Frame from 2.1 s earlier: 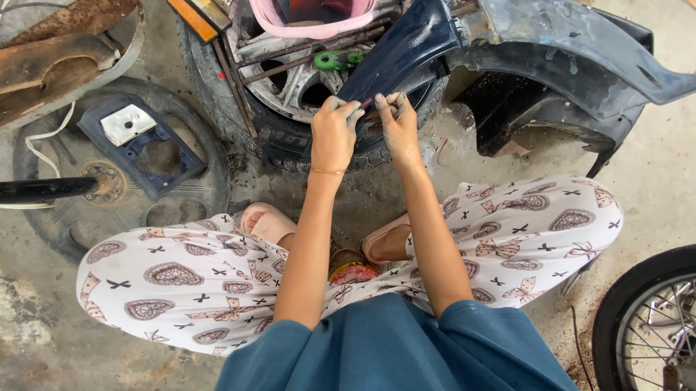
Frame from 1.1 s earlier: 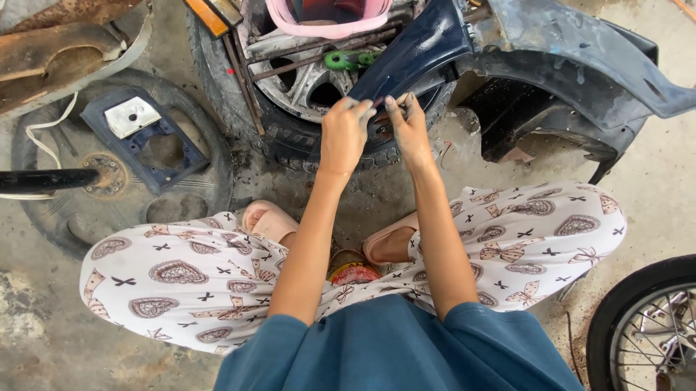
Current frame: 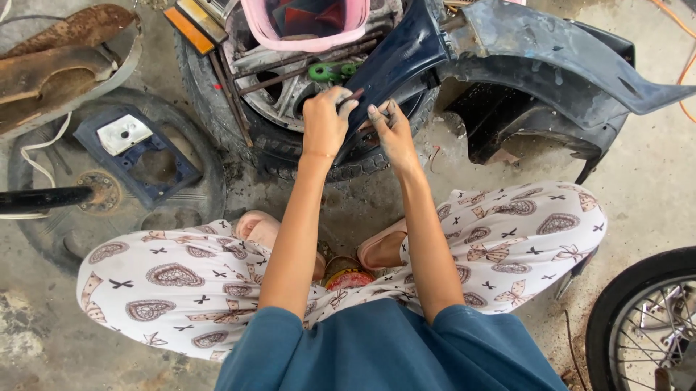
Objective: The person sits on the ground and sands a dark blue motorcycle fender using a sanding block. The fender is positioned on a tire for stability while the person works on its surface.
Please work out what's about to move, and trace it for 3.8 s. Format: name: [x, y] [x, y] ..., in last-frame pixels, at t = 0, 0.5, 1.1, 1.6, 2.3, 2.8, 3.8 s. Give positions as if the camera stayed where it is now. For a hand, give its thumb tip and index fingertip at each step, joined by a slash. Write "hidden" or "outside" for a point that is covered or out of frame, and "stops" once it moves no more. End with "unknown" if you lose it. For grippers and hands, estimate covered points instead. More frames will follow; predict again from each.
small dark sanding block: [356, 95] [356, 97] [355, 99] [357, 97] [344, 134] [344, 133] [351, 113]
left hand: [357, 100]/[352, 93] [358, 101]/[352, 95] [357, 104]/[351, 98] [358, 101]/[353, 94] [342, 137]/[337, 131] [344, 137]/[342, 132] [351, 120]/[349, 114]

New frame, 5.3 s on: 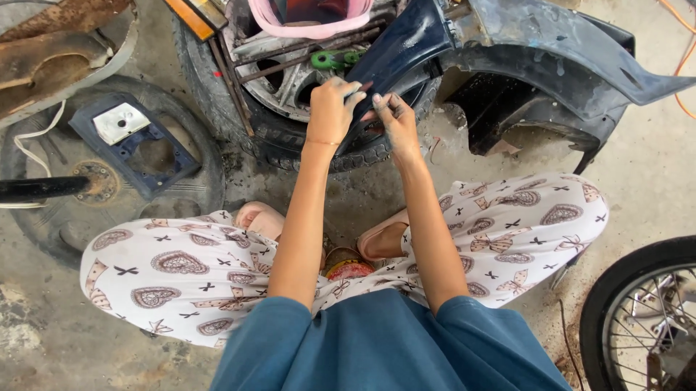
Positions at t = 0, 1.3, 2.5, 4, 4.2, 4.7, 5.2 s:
dark blue motorcycle fender: [398, 52] [400, 51] [401, 50] [382, 60] [383, 58] [384, 53] [387, 59]
small dark sanding block: [364, 87] [337, 119] [363, 87] [352, 104] [346, 117] [357, 97] hidden
left hand: [365, 91]/[361, 83] [339, 124]/[333, 119] [363, 91]/[359, 84] [332, 140]/[303, 109] [336, 145]/[307, 112] [334, 143]/[299, 108] [334, 142]/[298, 106]
right hand: [376, 95]/[375, 109] [375, 93]/[374, 108] [373, 97]/[373, 110] [374, 94]/[354, 93] [372, 109]/[346, 106] [380, 86]/[358, 86] [357, 131]/[332, 128]

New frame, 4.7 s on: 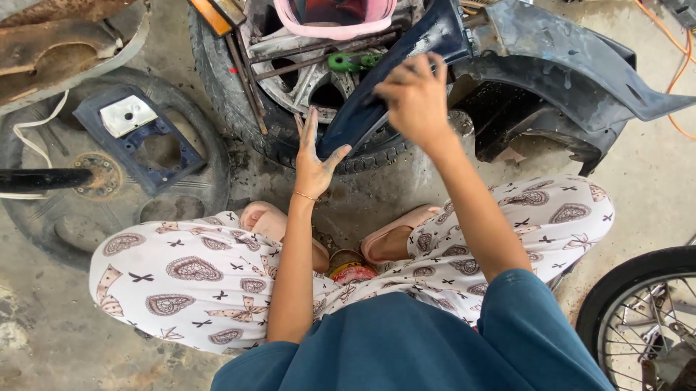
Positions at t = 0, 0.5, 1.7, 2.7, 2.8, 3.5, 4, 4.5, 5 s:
dark blue motorcycle fender: [400, 56] [404, 63] [399, 65] [391, 72] [390, 68] [391, 69] [397, 74] [394, 73] [401, 72]
small dark sanding block: [373, 99] hidden [380, 98] [375, 99] [367, 112] [364, 113] [340, 148] [374, 102] [345, 147]
right hand: [396, 89]/[374, 88] [372, 134]/[347, 129] [397, 89]/[385, 88] [394, 88]/[378, 87] [396, 107]/[366, 100] [395, 104]/[365, 104] [362, 140]/[348, 143] [396, 101]/[384, 100] [361, 146]/[349, 145]

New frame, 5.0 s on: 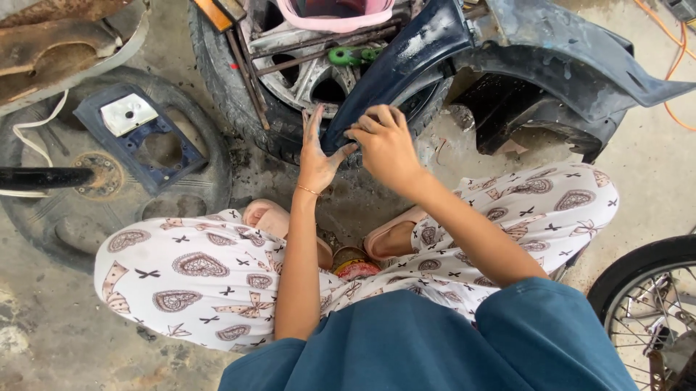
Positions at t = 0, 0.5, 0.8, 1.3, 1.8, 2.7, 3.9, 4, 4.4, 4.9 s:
small dark sanding block: [348, 139] [375, 98] [374, 104] [357, 122] [361, 120] [357, 129] [349, 134] [345, 129] [353, 95] [338, 123]
right hand: [364, 138]/[352, 138] [405, 89]/[379, 86] [410, 95]/[375, 92] [394, 111]/[359, 111] [395, 104]/[363, 105] [376, 116]/[365, 121] [360, 133]/[345, 137] [361, 133]/[343, 133] [376, 99]/[346, 91] [343, 144]/[336, 131]

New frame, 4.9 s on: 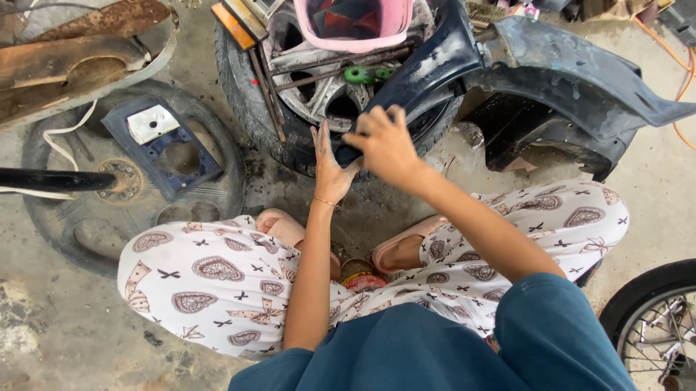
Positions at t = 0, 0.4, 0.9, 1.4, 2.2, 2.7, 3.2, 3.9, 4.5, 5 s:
small dark sanding block: [353, 135] [359, 133] [393, 92] [367, 119] [354, 139] [361, 130] [388, 90] [353, 139] [382, 95] [356, 132]
right hand: [358, 155]/[351, 143] [365, 144]/[356, 140] [405, 103]/[384, 96] [377, 130]/[366, 132] [364, 155]/[350, 148] [381, 138]/[353, 137] [394, 101]/[385, 101] [368, 156]/[350, 147] [389, 105]/[382, 104] [370, 146]/[356, 141]

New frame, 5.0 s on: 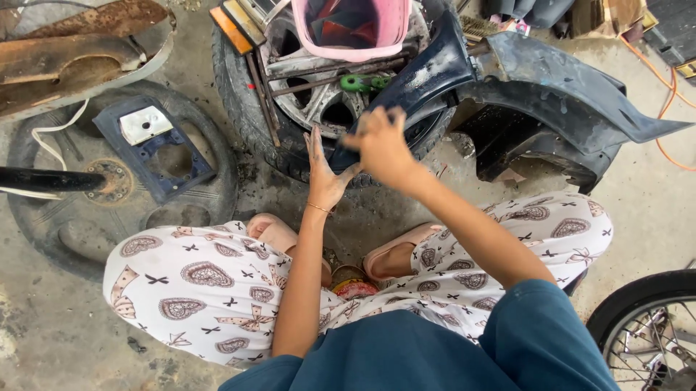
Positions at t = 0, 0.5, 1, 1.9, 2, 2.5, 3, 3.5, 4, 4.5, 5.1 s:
small dark sanding block: [351, 137] [348, 151] [359, 133] [387, 96] [371, 110] [435, 84] [446, 64] [399, 95] [364, 118] [378, 101] [381, 96]
left hand: [366, 165]/[316, 125] [365, 164]/[318, 126] [369, 167]/[318, 125] [367, 165]/[319, 124] [367, 164]/[319, 123] [365, 160]/[338, 125] [365, 162]/[344, 131] stops
right hand: [364, 151]/[351, 146] [361, 159]/[347, 160] [372, 139]/[355, 140] [392, 102]/[383, 103] [376, 119]/[369, 121] [445, 79]/[434, 77] [461, 71]/[446, 68] [412, 100]/[396, 99] [385, 131]/[361, 114] [403, 114]/[374, 103] [392, 108]/[379, 104]

